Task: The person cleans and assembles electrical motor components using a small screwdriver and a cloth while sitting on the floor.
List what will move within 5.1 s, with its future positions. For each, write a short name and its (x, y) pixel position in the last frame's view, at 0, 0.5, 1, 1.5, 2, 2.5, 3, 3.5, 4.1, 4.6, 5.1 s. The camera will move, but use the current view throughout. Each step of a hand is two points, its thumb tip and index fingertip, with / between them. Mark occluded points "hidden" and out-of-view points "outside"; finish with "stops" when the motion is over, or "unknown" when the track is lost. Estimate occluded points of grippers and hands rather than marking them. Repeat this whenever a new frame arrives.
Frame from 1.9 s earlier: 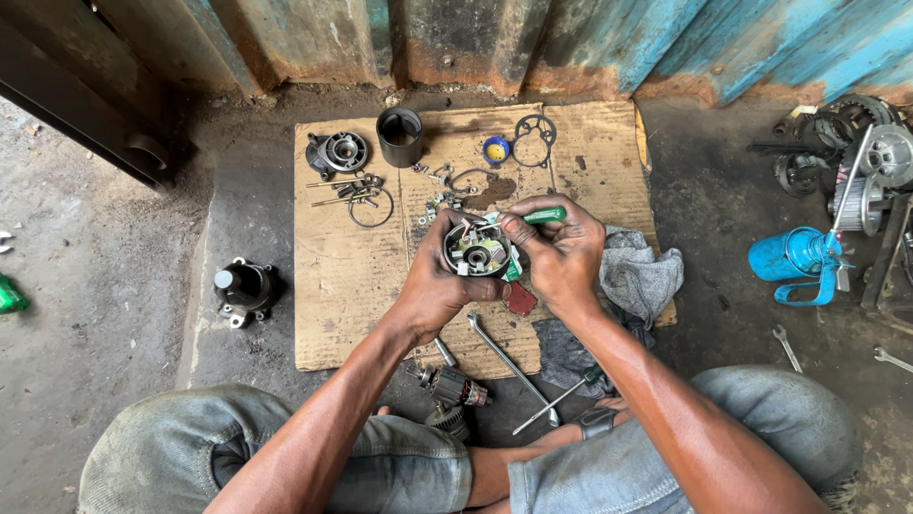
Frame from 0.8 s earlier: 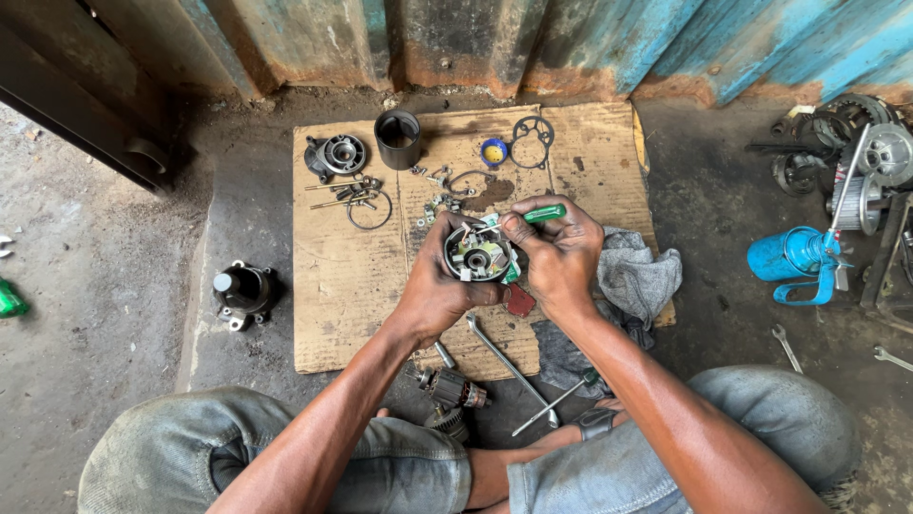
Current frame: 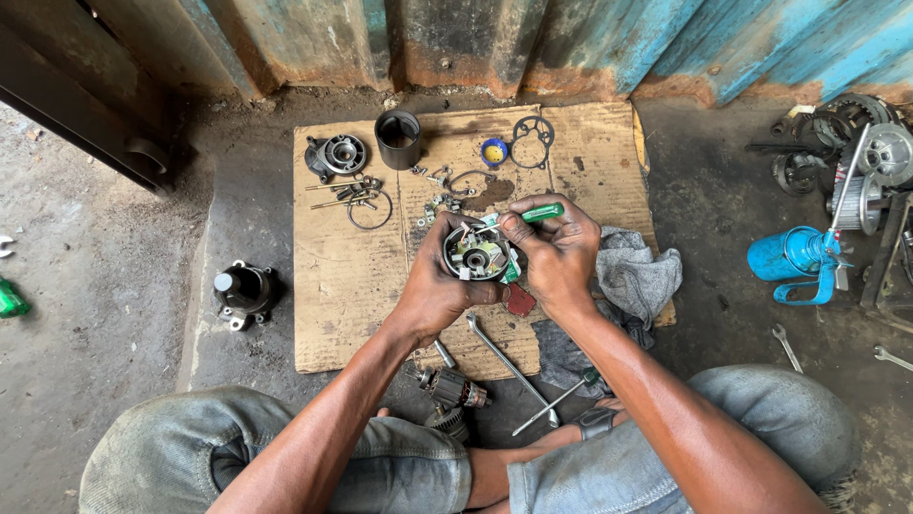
small green-handled screwdriver: (534, 214) (539, 211) (530, 214) (526, 223) (522, 231) (536, 231) stops
left hand: (501, 296)/(479, 236) (494, 292)/(480, 220) (497, 291)/(465, 218) (504, 302)/(470, 225) (498, 309)/(479, 250) (514, 294)/(476, 233) (512, 286)/(481, 237) (514, 286)/(480, 234) (515, 288)/(479, 237) (514, 286)/(477, 234) (512, 281)/(476, 235)
right hand: (506, 221)/(516, 208) (513, 215)/(520, 203) (503, 225)/(508, 212) (501, 235)/(505, 225) (499, 241)/(499, 238) (508, 235)/(515, 228) stops

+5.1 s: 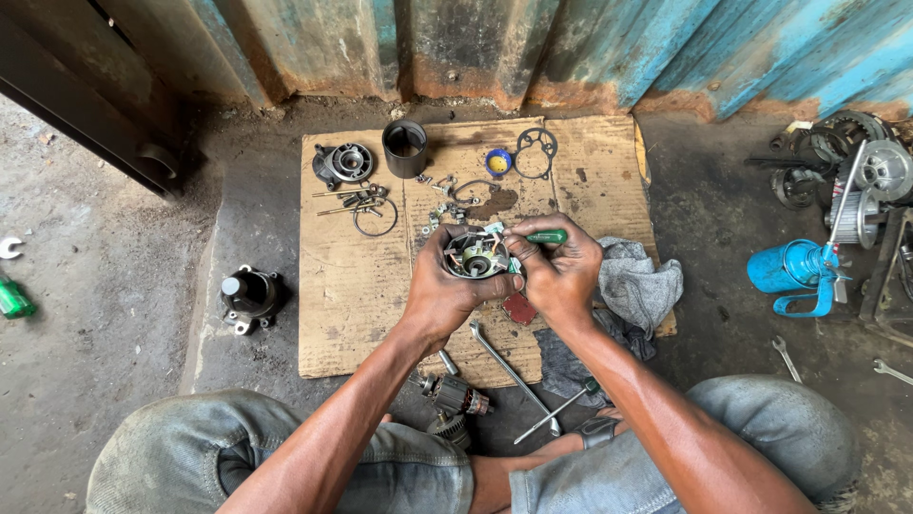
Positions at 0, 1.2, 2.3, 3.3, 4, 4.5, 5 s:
small green-handled screwdriver: (538, 237) (532, 235) (529, 244) (530, 248) (528, 238) (544, 223) (507, 259)
left hand: (518, 286)/(482, 242) (515, 289)/(480, 240) (513, 282)/(474, 241) (509, 284)/(471, 238) (509, 288)/(473, 236) (499, 296)/(465, 232) (496, 311)/(474, 229)
right hand: (511, 240)/(520, 231) (504, 241)/(511, 228) (501, 247)/(506, 237) (501, 250)/(503, 242) (501, 243)/(504, 232) (512, 228)/(513, 224) (495, 274)/(487, 260)

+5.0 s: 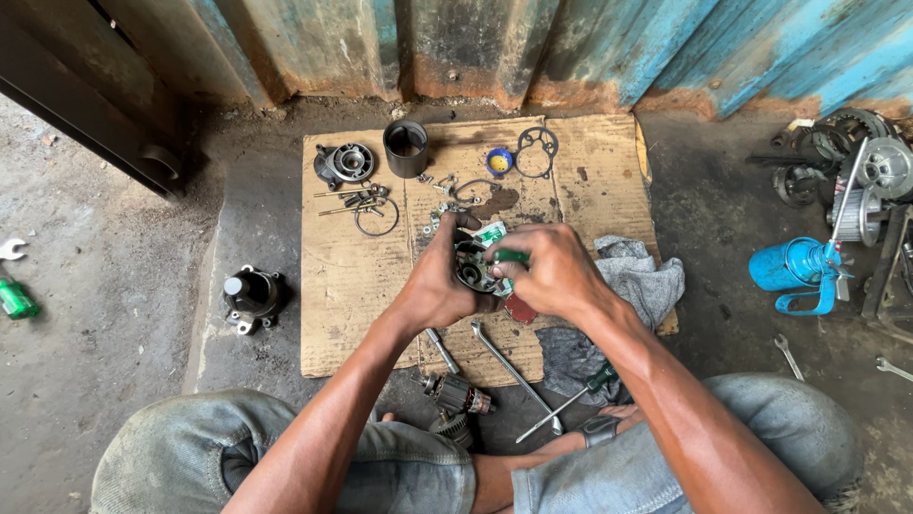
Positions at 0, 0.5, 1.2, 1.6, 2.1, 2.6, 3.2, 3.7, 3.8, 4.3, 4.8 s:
round motor end cap with brush holder: (475, 266) (466, 260) (469, 267) (472, 272) (473, 270) (477, 276) (480, 284) stops
small green-handled screwdriver: (508, 257) (510, 249) (513, 251) (504, 255) (516, 247) (515, 249) (503, 257) (493, 262) (489, 265) stops
left hand: (497, 308)/(475, 227) (485, 296)/(470, 216) (480, 296)/(477, 221) (472, 302)/(480, 229) (469, 299)/(470, 214) (469, 309)/(480, 228) (465, 317)/(477, 238) (461, 309)/(478, 239) (463, 314)/(479, 238) (470, 310)/(481, 242) (469, 305)/(482, 249)
right hand: (496, 272)/(487, 257) (488, 272)/(496, 261) (491, 277)/(494, 265) (491, 275)/(491, 266) (493, 273)/(497, 266) (493, 271)/(495, 272) (495, 282)/(495, 275) (484, 278)/(490, 259) (485, 281)/(488, 251) (491, 293)/(492, 275) (491, 289)/(488, 271)

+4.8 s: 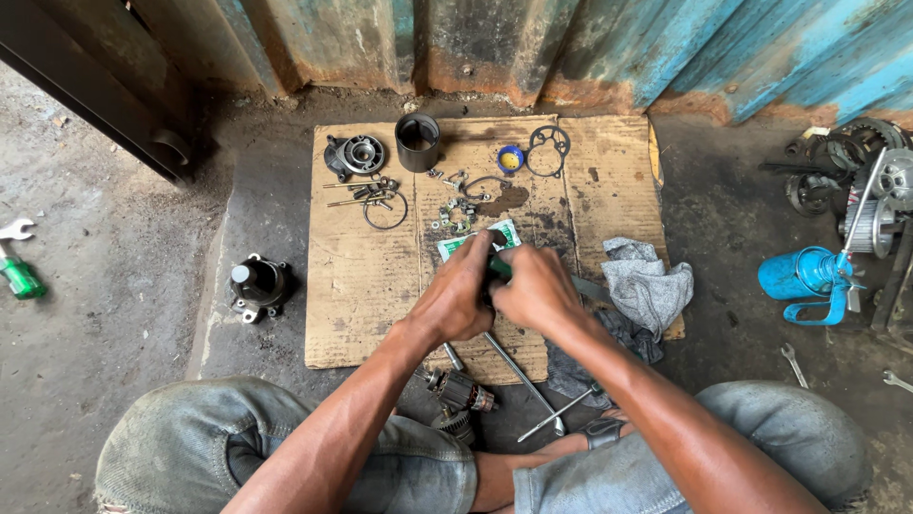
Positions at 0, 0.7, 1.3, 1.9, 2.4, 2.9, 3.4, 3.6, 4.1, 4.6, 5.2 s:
round motor end cap with brush holder: (486, 286) (483, 268) (487, 277) (485, 272) (483, 262) (487, 264) (487, 260) (490, 265) (488, 262) (487, 265) (488, 249)
small green-handled screwdriver: (499, 267) (510, 259) (502, 264) (510, 263) (527, 254) (517, 261) (516, 263) (517, 261) (517, 256) (516, 263) (557, 241)
left hand: (480, 304)/(495, 248) (484, 293)/(490, 236) (477, 292)/(486, 244) (473, 294)/(483, 249) (485, 291)/(489, 235) (475, 285)/(474, 236) (483, 278)/(475, 230) (482, 285)/(482, 235) (485, 283)/(480, 226) (484, 293)/(490, 230) (512, 290)/(492, 245)
right hand: (502, 289)/(499, 271) (492, 268)/(499, 254) (499, 278)/(505, 252) (499, 270)/(501, 257) (494, 271)/(503, 259) (498, 268)/(498, 259) (502, 265)/(496, 257) (507, 273)/(503, 261) (501, 268)/(498, 259) (503, 272)/(502, 260) (523, 276)/(514, 246)

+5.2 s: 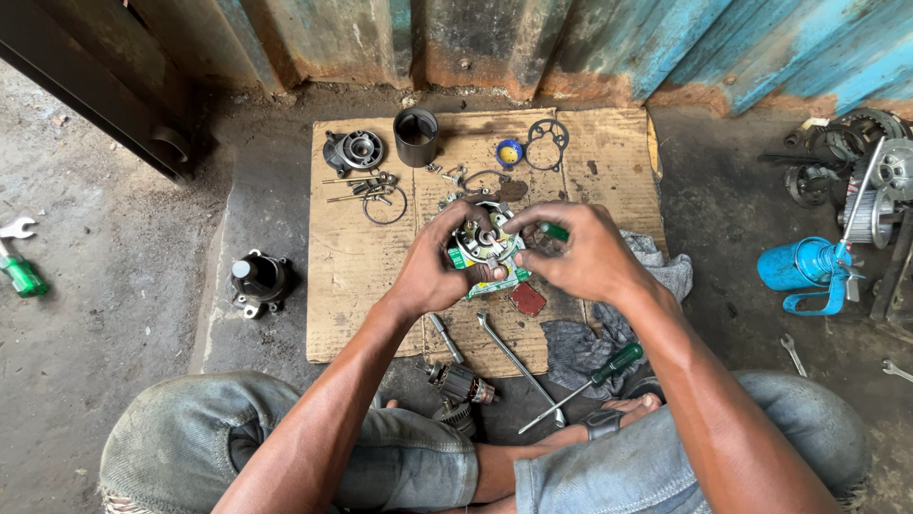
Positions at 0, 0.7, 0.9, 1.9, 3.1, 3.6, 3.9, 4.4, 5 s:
round motor end cap with brush holder: (482, 240) (482, 224) (483, 224) (477, 221) (477, 229) (465, 228) (473, 249) (481, 259) (489, 261)
small green-handled screwdriver: (552, 231) (532, 252) (536, 250) (529, 238) (531, 239) (537, 235) (557, 210) (531, 221) (545, 226)
left hand: (507, 281)/(486, 236) (486, 261)/(482, 227) (483, 260)/(480, 230) (502, 254)/(475, 234) (480, 258)/(471, 243) (462, 264)/(446, 197) (451, 287)/(466, 203) (463, 295)/(481, 206) (484, 307)/(492, 206)
right hand: (518, 267)/(509, 237) (535, 250)/(504, 234) (520, 243)/(502, 225) (505, 242)/(497, 207) (502, 250)/(504, 199) (510, 247)/(503, 222) (579, 175)/(540, 185) (506, 242)/(507, 226) (517, 231)/(518, 228)

